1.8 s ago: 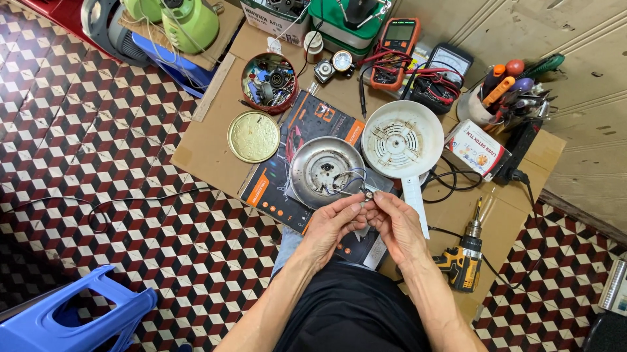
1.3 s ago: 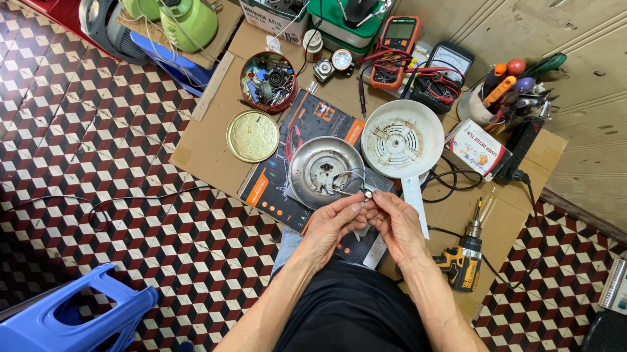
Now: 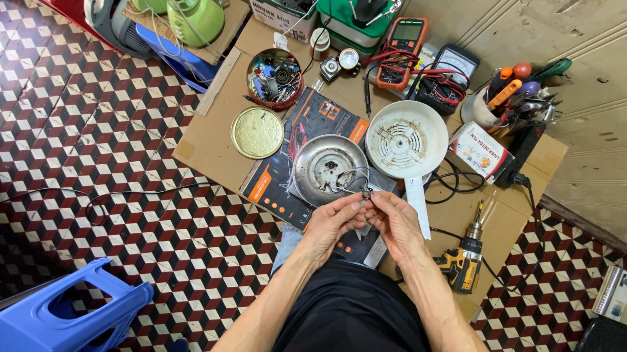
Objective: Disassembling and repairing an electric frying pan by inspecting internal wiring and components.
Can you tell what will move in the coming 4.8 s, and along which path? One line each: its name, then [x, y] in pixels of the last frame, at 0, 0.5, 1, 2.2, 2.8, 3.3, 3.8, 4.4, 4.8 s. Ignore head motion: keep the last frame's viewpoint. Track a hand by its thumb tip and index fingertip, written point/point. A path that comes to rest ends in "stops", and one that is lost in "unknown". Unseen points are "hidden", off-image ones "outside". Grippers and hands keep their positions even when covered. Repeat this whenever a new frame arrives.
small black and silver thermostat: [366, 195] [369, 198] [361, 200] [356, 199] [360, 213] [359, 216] [348, 214] [338, 127] [337, 117]
left hand: [355, 204]/[363, 196] [353, 217]/[358, 221] [349, 204]/[353, 199] [345, 199]/[348, 199] [351, 213]/[357, 212] [349, 217]/[354, 216] [340, 217]/[341, 216] [335, 124]/[334, 126] [330, 119]/[332, 120]
right hand: [377, 195]/[372, 196] [377, 205]/[374, 199] [369, 207]/[371, 197] [367, 200]/[362, 200] [369, 213]/[367, 213] [367, 218]/[365, 217] [358, 218]/[355, 216] [381, 244]/[381, 238] [372, 254]/[368, 253]

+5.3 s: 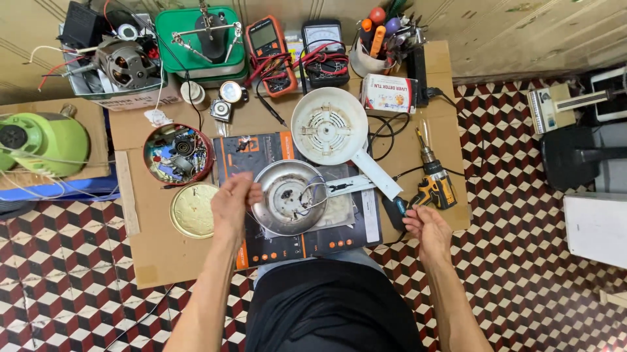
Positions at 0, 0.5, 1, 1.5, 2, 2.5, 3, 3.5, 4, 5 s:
left hand: [247, 175]/[250, 176] [330, 226]/[330, 217] [337, 237]/[337, 232] [336, 236]/[338, 239] [330, 232]/[329, 227] [331, 231]/[331, 225] [328, 234]/[329, 234] [337, 219]/[347, 222] [328, 226]/[340, 230] [276, 216]/[242, 196]
right hand: [422, 207]/[413, 207] [381, 184]/[380, 181] [384, 179]/[380, 175] [392, 170]/[388, 162] [388, 177]/[376, 169] [385, 177]/[372, 173] [378, 187]/[379, 167] [347, 219]/[343, 213] [352, 212]/[348, 211] [337, 249]/[340, 226]

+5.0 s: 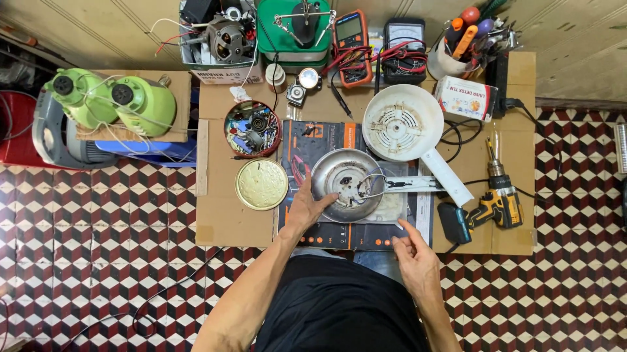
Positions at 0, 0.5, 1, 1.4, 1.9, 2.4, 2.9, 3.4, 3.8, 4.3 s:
left hand: [337, 197]/[307, 172] [336, 200]/[314, 172] [341, 231]/[336, 220] [342, 229]/[338, 212] [346, 223]/[341, 208] [340, 222]/[341, 205] [345, 230]/[343, 215] [348, 237]/[345, 222] [350, 203]/[348, 190] [354, 199]/[351, 195]
right hand: [394, 241]/[400, 221] [376, 236]/[379, 214] [365, 238]/[368, 210] stops

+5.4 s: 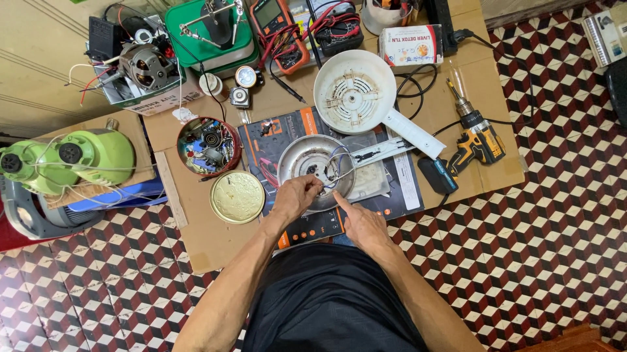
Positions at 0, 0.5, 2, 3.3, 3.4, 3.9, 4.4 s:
left hand: [319, 188]/[319, 186] [324, 186]/[322, 186] [321, 187]/[320, 185] [298, 177]/[297, 173] [285, 177]/[282, 172] [306, 181]/[306, 175] [340, 224]/[335, 210]
right hand: [348, 220]/[337, 192] [349, 221]/[337, 191] [348, 220]/[337, 192] [346, 223]/[336, 192] [347, 224]/[337, 192] [349, 224]/[342, 195] [346, 214]/[340, 207]

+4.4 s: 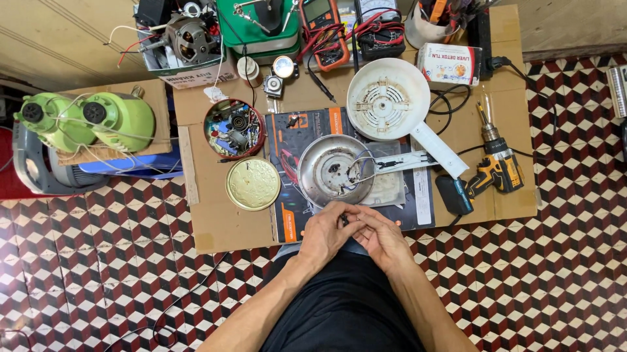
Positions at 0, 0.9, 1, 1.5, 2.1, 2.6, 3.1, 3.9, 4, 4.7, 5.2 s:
white plastic pan housing with handle: [387, 102] [387, 102] [387, 102] [387, 102] [387, 102] [386, 116] [383, 113] [384, 111] stops
left hand: [359, 224]/[355, 210] [284, 135]/[288, 139] [281, 138]/[287, 141] [303, 195]/[305, 192] [338, 203]/[335, 196] [346, 201]/[340, 196] [350, 191]/[342, 186] [347, 185]/[343, 186] [349, 184]/[343, 183] [346, 181]/[341, 181] [333, 185]/[333, 177]
right hand: [362, 216]/[355, 208] [403, 233]/[398, 227] [407, 237]/[402, 229] [401, 231]/[395, 227] [405, 202]/[399, 197] [422, 165]/[419, 159] [435, 174]/[436, 154] [450, 146]/[457, 124] [442, 154]/[442, 137] [426, 169]/[425, 156] [431, 163]/[426, 159]

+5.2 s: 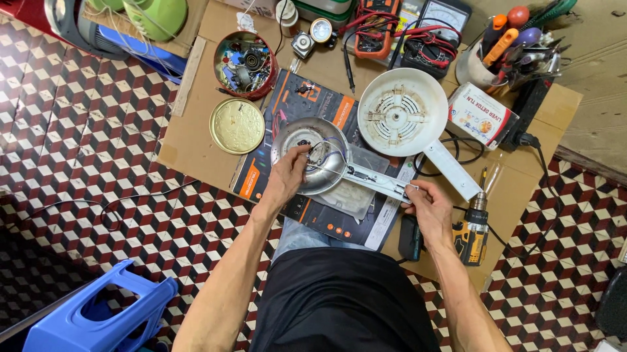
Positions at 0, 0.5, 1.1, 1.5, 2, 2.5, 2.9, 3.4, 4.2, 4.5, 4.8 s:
metal electric pan with wiring and handle: [310, 155] [304, 152] [316, 158] stops
left hand: [303, 157]/[309, 150] [260, 145]/[264, 136] [291, 159]/[278, 155] [296, 165]/[282, 161] [288, 164]/[286, 162] [285, 168]/[282, 164] [282, 169]/[275, 162] [305, 164]/[305, 159] [307, 163]/[294, 130] [303, 164]/[297, 142] [304, 169]/[301, 165]
right hand: [409, 189]/[409, 184] [400, 194]/[400, 188] [410, 199]/[408, 194] [415, 197]/[415, 191] [406, 202]/[412, 190] [408, 203]/[413, 188] [405, 203]/[417, 184] [412, 217]/[427, 200] [385, 264]/[404, 255] [378, 266]/[397, 255] [377, 259]/[394, 249]

